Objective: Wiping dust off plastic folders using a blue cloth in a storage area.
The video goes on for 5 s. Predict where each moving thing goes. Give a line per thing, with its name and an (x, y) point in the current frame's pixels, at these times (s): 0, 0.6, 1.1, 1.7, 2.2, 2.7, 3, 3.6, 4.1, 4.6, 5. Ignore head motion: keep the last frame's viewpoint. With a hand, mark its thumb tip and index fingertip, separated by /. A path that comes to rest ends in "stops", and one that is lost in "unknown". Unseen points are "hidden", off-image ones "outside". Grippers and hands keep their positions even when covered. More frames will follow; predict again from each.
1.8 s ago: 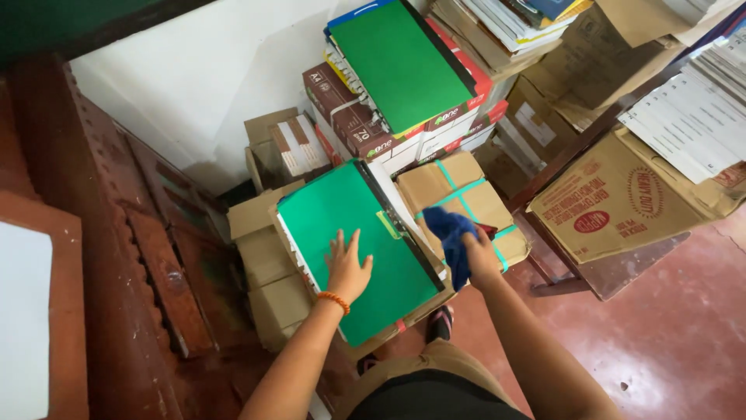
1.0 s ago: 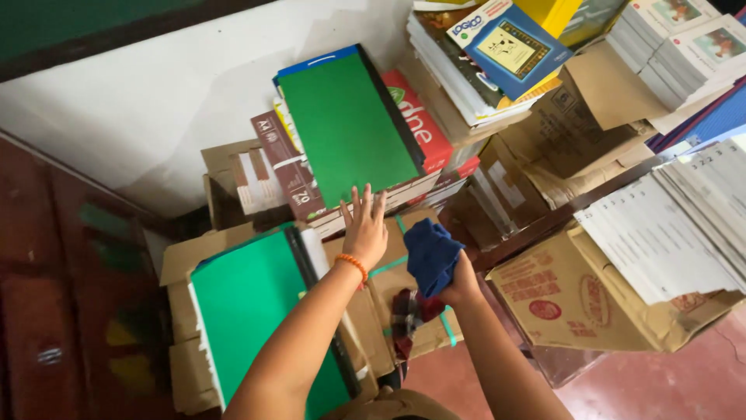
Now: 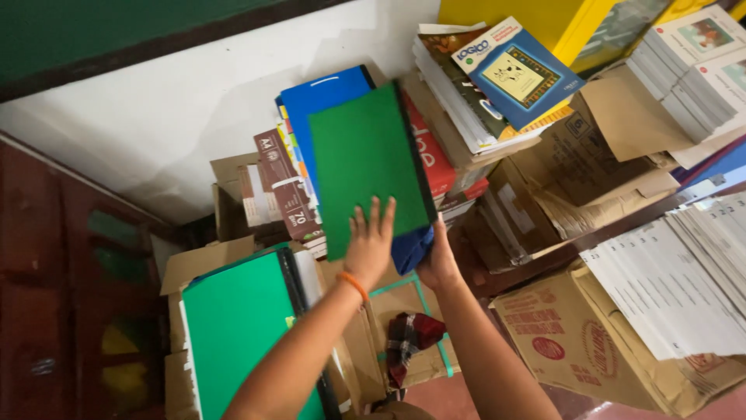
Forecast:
blue cloth: (411, 249) (390, 282) (362, 326) (391, 362) outside outside outside outside outside outside outside
green folder with black spine: (371, 166) (357, 249) (350, 359) outside outside outside (452, 410) outside outside outside (480, 402)
left hand: (381, 230)/(393, 199) (351, 289)/(349, 239) (341, 367)/(339, 303) outside/(362, 391) outside/(456, 396) outside (473, 419)/(450, 360) outside/(531, 415) outside (475, 392)/(502, 406) (487, 409)/(488, 396)
right hand: (438, 209)/(410, 213) (391, 357)/(391, 297) (367, 345)/(374, 302) (409, 320)/(420, 287) outside outside/(475, 413) outside outside outside outside outside

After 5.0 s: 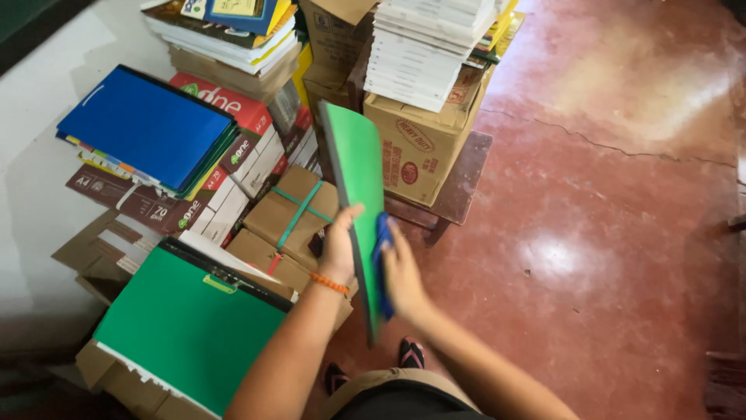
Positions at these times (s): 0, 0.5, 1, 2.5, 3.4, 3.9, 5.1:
blue cloth: (382, 259) (415, 205) (380, 181) (358, 269) (276, 269) (275, 301) (292, 303)
green folder with black spine: (359, 210) (391, 242) (393, 242) (274, 280) (212, 306) (212, 307) (222, 310)
left hand: (363, 208)/(366, 205) (390, 219)/(391, 205) (361, 219)/(377, 212) (213, 297)/(196, 293) (190, 349)/(160, 349) (215, 335)/(172, 346) (232, 335)/(181, 334)
right hand: (385, 245)/(387, 220) (416, 186)/(414, 166) (382, 208)/(376, 175) (337, 271)/(334, 249) (273, 281)/(262, 251) (290, 328)/(263, 312) (276, 306)/(289, 269)

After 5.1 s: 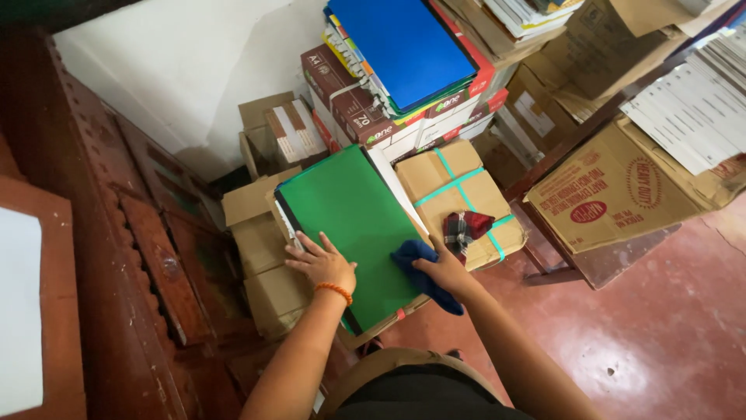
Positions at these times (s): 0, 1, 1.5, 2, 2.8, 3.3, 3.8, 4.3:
blue cloth: (420, 268) (488, 166) (474, 111) (460, 99) (501, 107) (480, 212) (489, 236) (614, 202)
blue folder with black spine: (401, 47) (401, 47) (401, 47) (405, 37) (442, 46) (413, 140) (482, 169) (592, 234)
left hand: (353, 262)/(317, 236) (433, 161)/(426, 123) (436, 115)/(429, 82) (419, 112)/(423, 83) (456, 102)/(442, 91) (410, 143)/(414, 144) (493, 177)/(478, 145) (562, 264)/(578, 221)
right hand: (409, 264)/(428, 236) (481, 151)/(486, 142) (472, 93)/(488, 79) (459, 82)/(482, 71) (483, 95)/(494, 93) (482, 230)/(465, 184) (506, 239)/(485, 241) (621, 203)/(586, 208)

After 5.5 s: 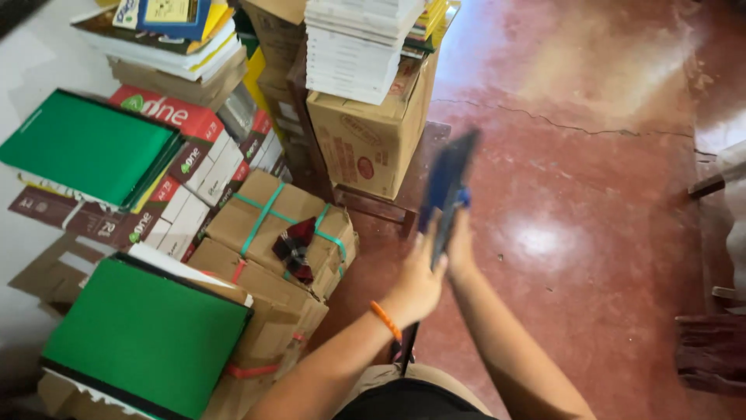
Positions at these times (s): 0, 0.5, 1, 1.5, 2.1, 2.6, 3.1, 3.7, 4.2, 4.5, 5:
blue cloth: (462, 198) (549, 214) (390, 255) (362, 261) (393, 202) (367, 181) (377, 241) (352, 238) (400, 230) (399, 277) (341, 266)
blue folder with black spine: (439, 228) (369, 232) (359, 230) (340, 225) (375, 255) (358, 226) (320, 201) (314, 192) (343, 233) (295, 237) (223, 281)
left hand: (446, 258)/(439, 217) (352, 233)/(392, 225) (378, 220)/(376, 226) (360, 213)/(340, 208) (363, 220)/(373, 214) (348, 205)/(359, 194) (311, 187)/(314, 183) (291, 171)/(290, 172) (323, 202)/(332, 203) (244, 205)/(251, 204) (191, 284)/(180, 275)
right hand: (460, 202)/(442, 215) (591, 195)/(566, 191) (383, 284)/(384, 233) (360, 289)/(365, 238) (397, 195)/(397, 183) (363, 210)/(357, 180) (372, 223)/(371, 217) (358, 257)/(348, 230) (399, 204)/(396, 195) (385, 251)/(385, 242) (319, 261)/(324, 251)

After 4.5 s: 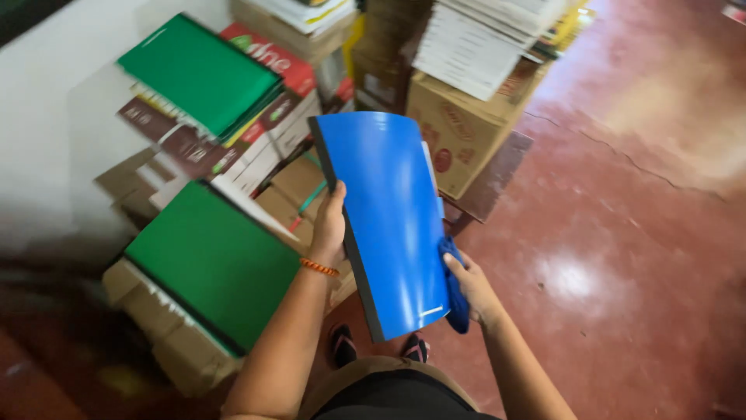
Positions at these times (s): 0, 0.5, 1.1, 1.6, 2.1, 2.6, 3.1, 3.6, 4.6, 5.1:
blue cloth: (455, 286) (404, 259) (288, 237) (279, 253) (301, 249) (294, 252) (303, 258) (369, 258) (351, 218) (332, 192)
blue folder with black spine: (385, 222) (318, 239) (188, 238) (223, 263) (226, 263) (219, 267) (210, 255) stops
left hand: (347, 178)/(343, 177) (264, 237)/(252, 225) (138, 285)/(95, 272) (214, 284)/(162, 294) (211, 286)/(198, 259) (242, 289)/(197, 263) (263, 279)/(230, 256) (319, 255)/(299, 221) (291, 210)/(274, 181) (265, 182)/(251, 160)
right hand: (449, 257)/(448, 247) (384, 248)/(390, 240) (261, 240)/(270, 213) (274, 268)/(274, 237) (289, 265)/(286, 236) (281, 271)/(267, 247) (301, 276)/(291, 254) (353, 263)/(359, 236) (334, 209)/(343, 195) (320, 178)/(329, 169)

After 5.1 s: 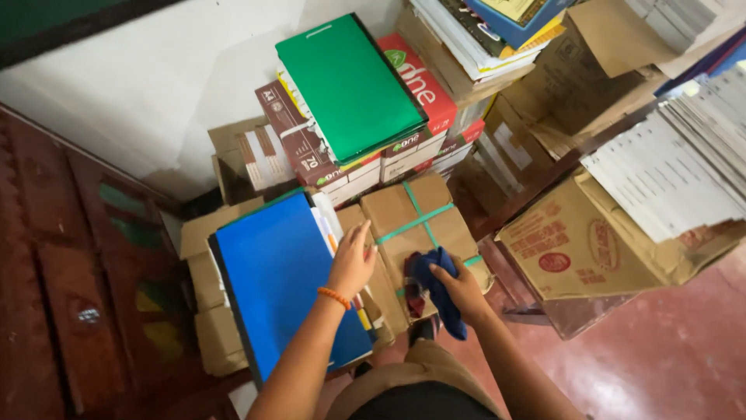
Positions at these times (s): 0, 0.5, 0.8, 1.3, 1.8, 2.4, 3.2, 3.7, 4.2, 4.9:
blue cloth: (436, 283) (442, 214) (444, 208) (436, 197) (427, 180) (448, 212) (437, 247) (403, 312) (371, 396) (350, 309)
emerald green folder with white fastener: (351, 87) (351, 87) (349, 83) (355, 92) (362, 110) (377, 150) (395, 193) (362, 244) (320, 310) (319, 306)
left hand: (374, 249)/(370, 221) (379, 159)/(377, 137) (380, 146)/(376, 121) (376, 151)/(379, 137) (377, 168)/(382, 159) (403, 213)/(401, 202) (413, 188)/(390, 164) (380, 234)/(371, 244) (325, 289)/(287, 263) (318, 297)/(282, 274)
right hand: (430, 267)/(440, 253) (434, 196)/(439, 190) (435, 189)/(438, 186) (431, 172)/(433, 176) (432, 132)/(416, 151) (422, 173)/(419, 166) (438, 270)/(425, 217) (394, 339)/(390, 270) (330, 409)/(330, 335) (359, 335)/(347, 324)

